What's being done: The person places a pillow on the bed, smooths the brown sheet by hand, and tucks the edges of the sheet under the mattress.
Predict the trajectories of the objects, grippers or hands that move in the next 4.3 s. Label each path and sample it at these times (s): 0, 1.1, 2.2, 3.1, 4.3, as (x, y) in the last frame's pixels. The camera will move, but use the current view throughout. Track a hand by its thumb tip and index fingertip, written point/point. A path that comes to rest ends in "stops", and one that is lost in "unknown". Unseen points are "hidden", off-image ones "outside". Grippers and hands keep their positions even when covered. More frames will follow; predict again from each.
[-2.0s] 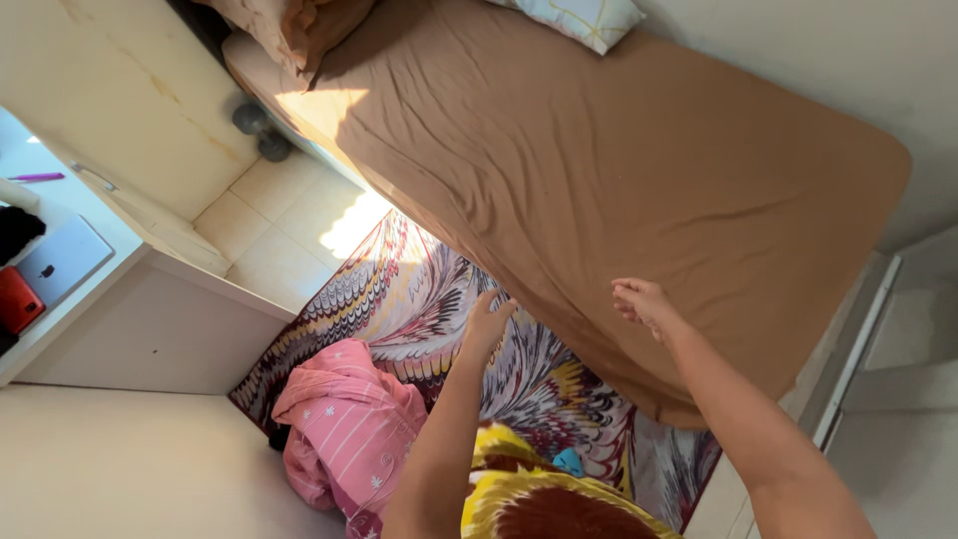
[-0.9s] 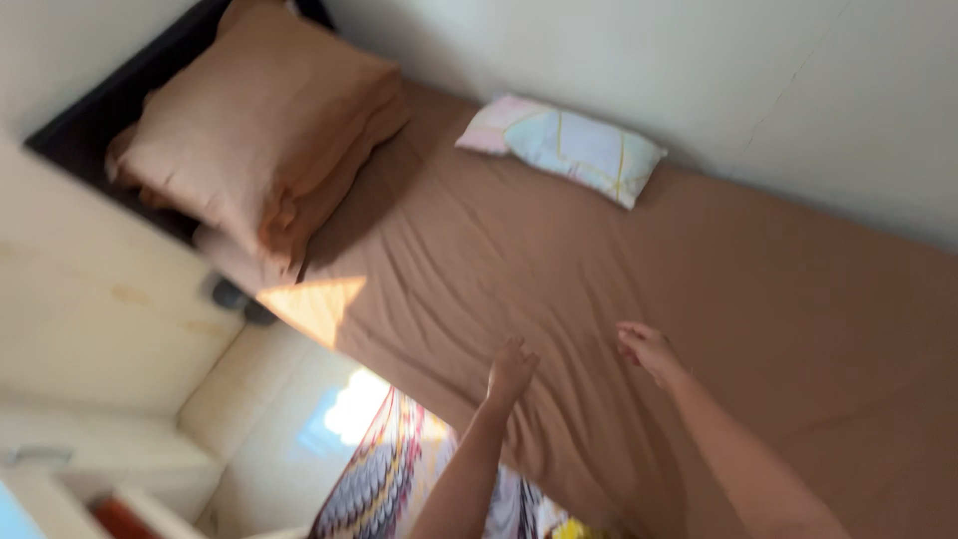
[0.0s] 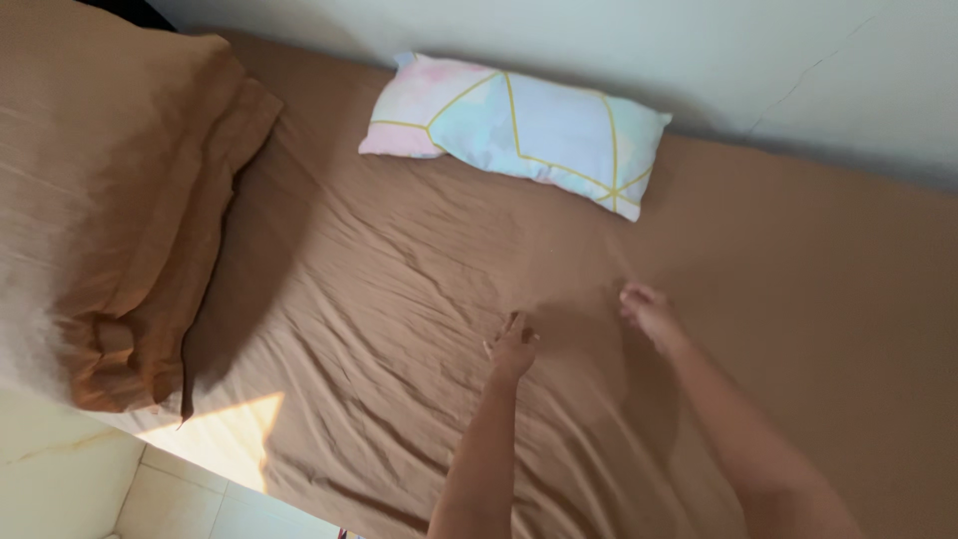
small pastel pillow with gold lines: (516, 132) (512, 192) (477, 529) outside outside
left hand: (534, 339)/(522, 313) (536, 317)/(516, 309) (492, 533)/(492, 471) outside outside
right hand: (628, 298)/(626, 294) (579, 344)/(576, 334) (519, 331)/(500, 340) (41, 362)/(62, 301) outside

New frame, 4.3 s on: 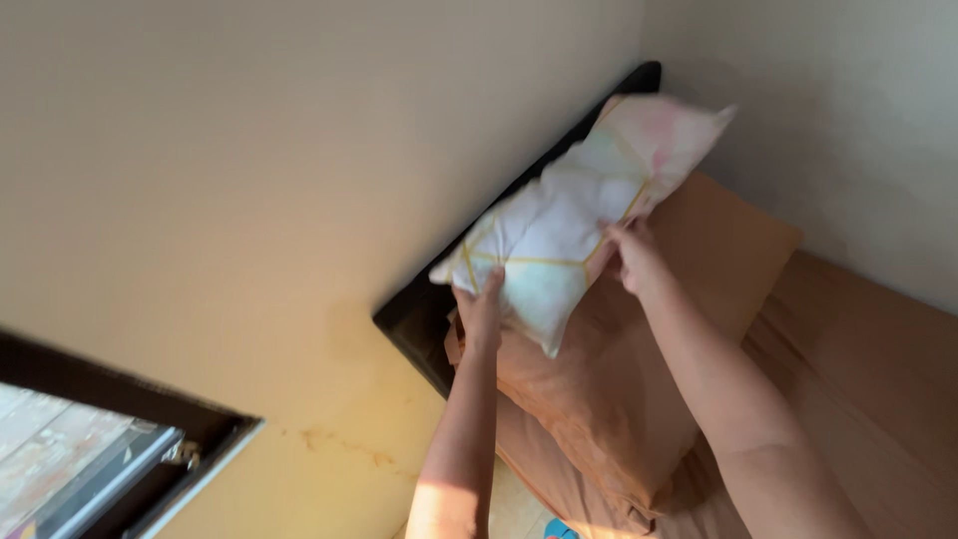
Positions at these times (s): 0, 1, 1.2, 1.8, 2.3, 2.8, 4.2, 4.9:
small pastel pillow with gold lines: (581, 210) (586, 213) (568, 211) (519, 161) (519, 161) (519, 161) hidden hidden
left hand: (497, 269)/(469, 255) (513, 303)/(482, 256) (491, 295)/(449, 255) (526, 313)/(472, 277) (634, 520)/(624, 461) outside outside outside
right hand: (602, 225)/(617, 214) (630, 223)/(652, 193) (611, 230)/(629, 195) (667, 332)/(680, 305) outside outside outside outside

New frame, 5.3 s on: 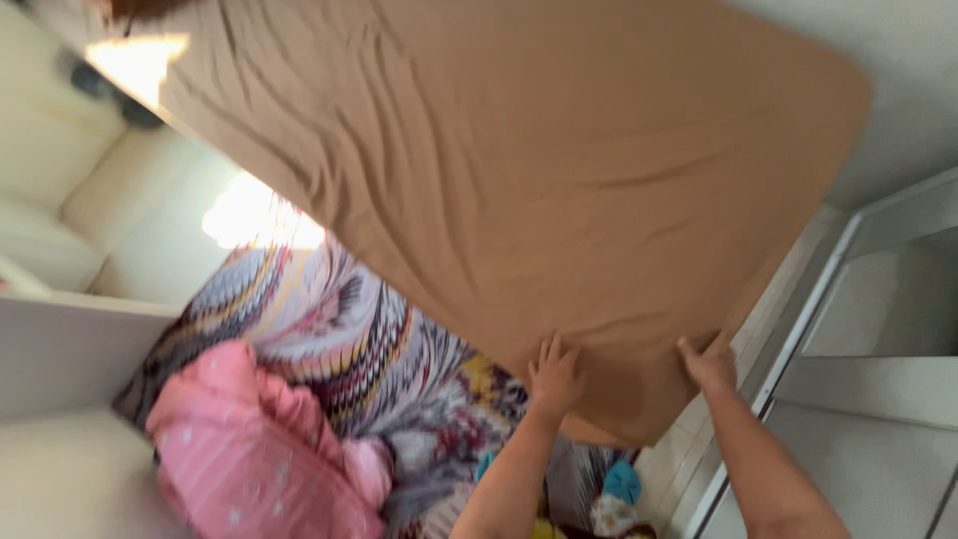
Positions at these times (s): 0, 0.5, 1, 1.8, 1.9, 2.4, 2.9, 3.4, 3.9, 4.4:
brown bed sheet: (494, 165) (523, 167) (546, 166) (516, 169) (519, 173) (524, 157) (495, 165) (519, 155) (521, 180) (518, 166)
left hand: (580, 381)/(575, 352) (605, 354)/(573, 313) (580, 353)/(578, 340) (606, 337)/(604, 335) (600, 348)/(600, 345) (633, 307)/(603, 301) (641, 286)/(636, 287) (669, 233)/(665, 239) (691, 211)/(680, 216) (775, 151)/(739, 162)
right hand: (678, 340)/(719, 329) (720, 290)/(722, 309) (728, 315)/(724, 330) (730, 341)/(732, 357) (720, 346)/(725, 355) (705, 239)/(687, 219) (686, 228)/(682, 229) (726, 159)/(729, 161) (724, 144)/(723, 142) (750, 103)/(755, 103)

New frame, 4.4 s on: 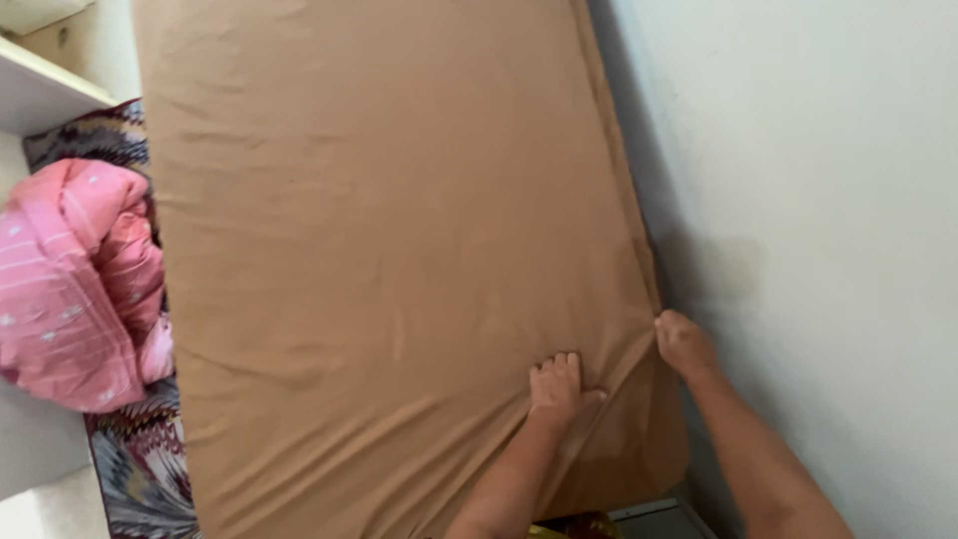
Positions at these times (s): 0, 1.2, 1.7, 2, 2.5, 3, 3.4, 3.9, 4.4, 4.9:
brown bed sheet: (389, 195) (401, 194) (399, 188) (407, 189) (410, 163) (425, 125) (428, 121) (431, 150) (438, 159) (427, 170)
left hand: (597, 387)/(569, 363) (591, 382)/(591, 379) (594, 406)/(595, 374) (585, 411)/(594, 379) (536, 402)/(555, 374) (506, 422)/(531, 392) (502, 449)/(518, 416) (498, 447)/(511, 438) (495, 457)/(504, 453) (422, 453)/(430, 418)
right hand: (655, 323)/(663, 326) (648, 368)/(663, 377) (682, 356)/(695, 362) (679, 401)/(687, 406) (717, 405)/(730, 425) (680, 446)/(689, 445) (707, 431)/(693, 435) (702, 427)/(689, 439) (694, 426)/(697, 435) (671, 435)/(662, 451)

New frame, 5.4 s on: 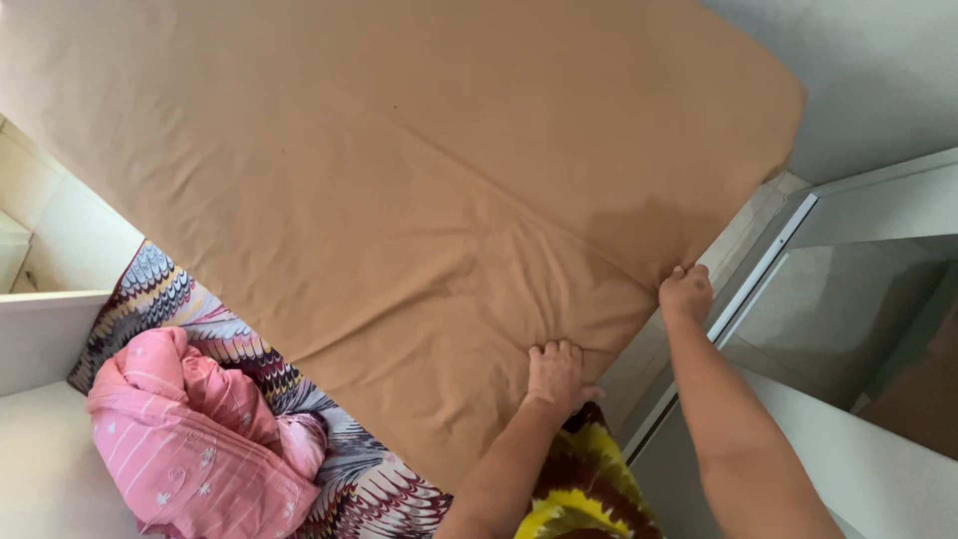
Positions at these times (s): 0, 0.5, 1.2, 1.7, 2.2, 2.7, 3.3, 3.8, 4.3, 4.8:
brown bed sheet: (404, 150) (413, 145) (399, 204) (361, 272) (373, 306) (403, 304) (414, 306) (414, 321) (423, 327) (434, 326)
left hand: (590, 383)/(570, 357) (575, 406)/(577, 394) (512, 439)/(504, 425) (475, 456)/(485, 429) (474, 456)/(474, 446) (443, 428)/(404, 424) (440, 446)/(449, 448) (441, 449)/(447, 443) (447, 425)/(449, 415) (455, 404)/(470, 393)
right hand: (678, 266)/(688, 272) (682, 274)/(686, 283) (617, 343)/(629, 354) (575, 395)/(587, 398) (588, 402)/(593, 406) (563, 415)/(557, 411) (553, 423)/(539, 421) (526, 421)/(517, 425) (528, 421)/(523, 415) (520, 405)/(507, 388)

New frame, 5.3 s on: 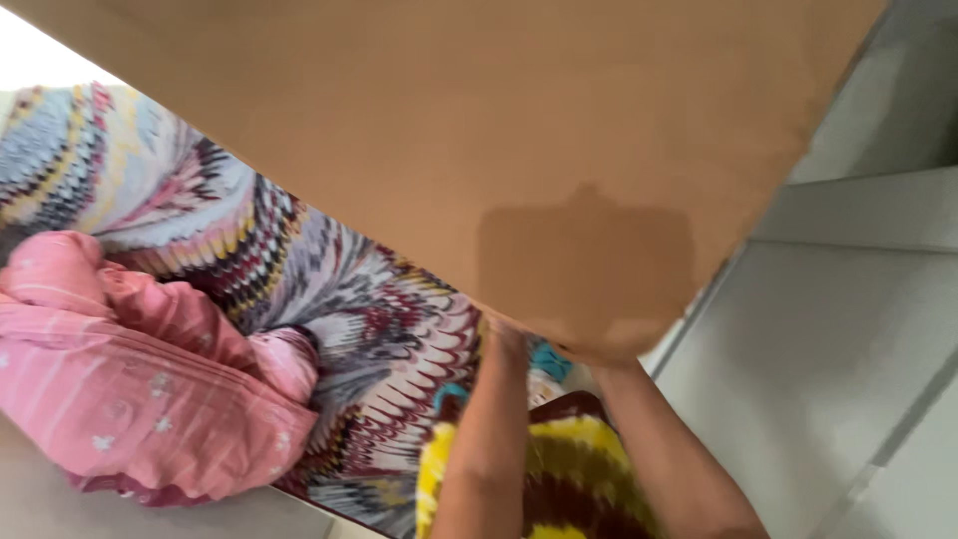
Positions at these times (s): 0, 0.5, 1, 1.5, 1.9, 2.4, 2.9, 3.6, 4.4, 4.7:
brown bed sheet: (494, 112) (496, 155) (459, 107) outside outside outside hidden hidden hidden hidden
left hand: (493, 256)/(524, 243) (510, 261)/(540, 251) (478, 241)/(507, 225) (445, 194)/(423, 182) (488, 158)/(487, 159) (515, 180)/(492, 165) (461, 334)/(418, 286) (459, 492)/(397, 378) outside/(520, 471) (542, 460)/(532, 382)
right hand: (614, 280)/(579, 266) (649, 271)/(617, 250) (670, 225)/(635, 204) (694, 166)/(680, 157) (731, 110)/(734, 117) (709, 149)/(700, 163) (653, 309)/(664, 312) (884, 488)/(880, 397) outside/(860, 484) (710, 434)/(734, 372)

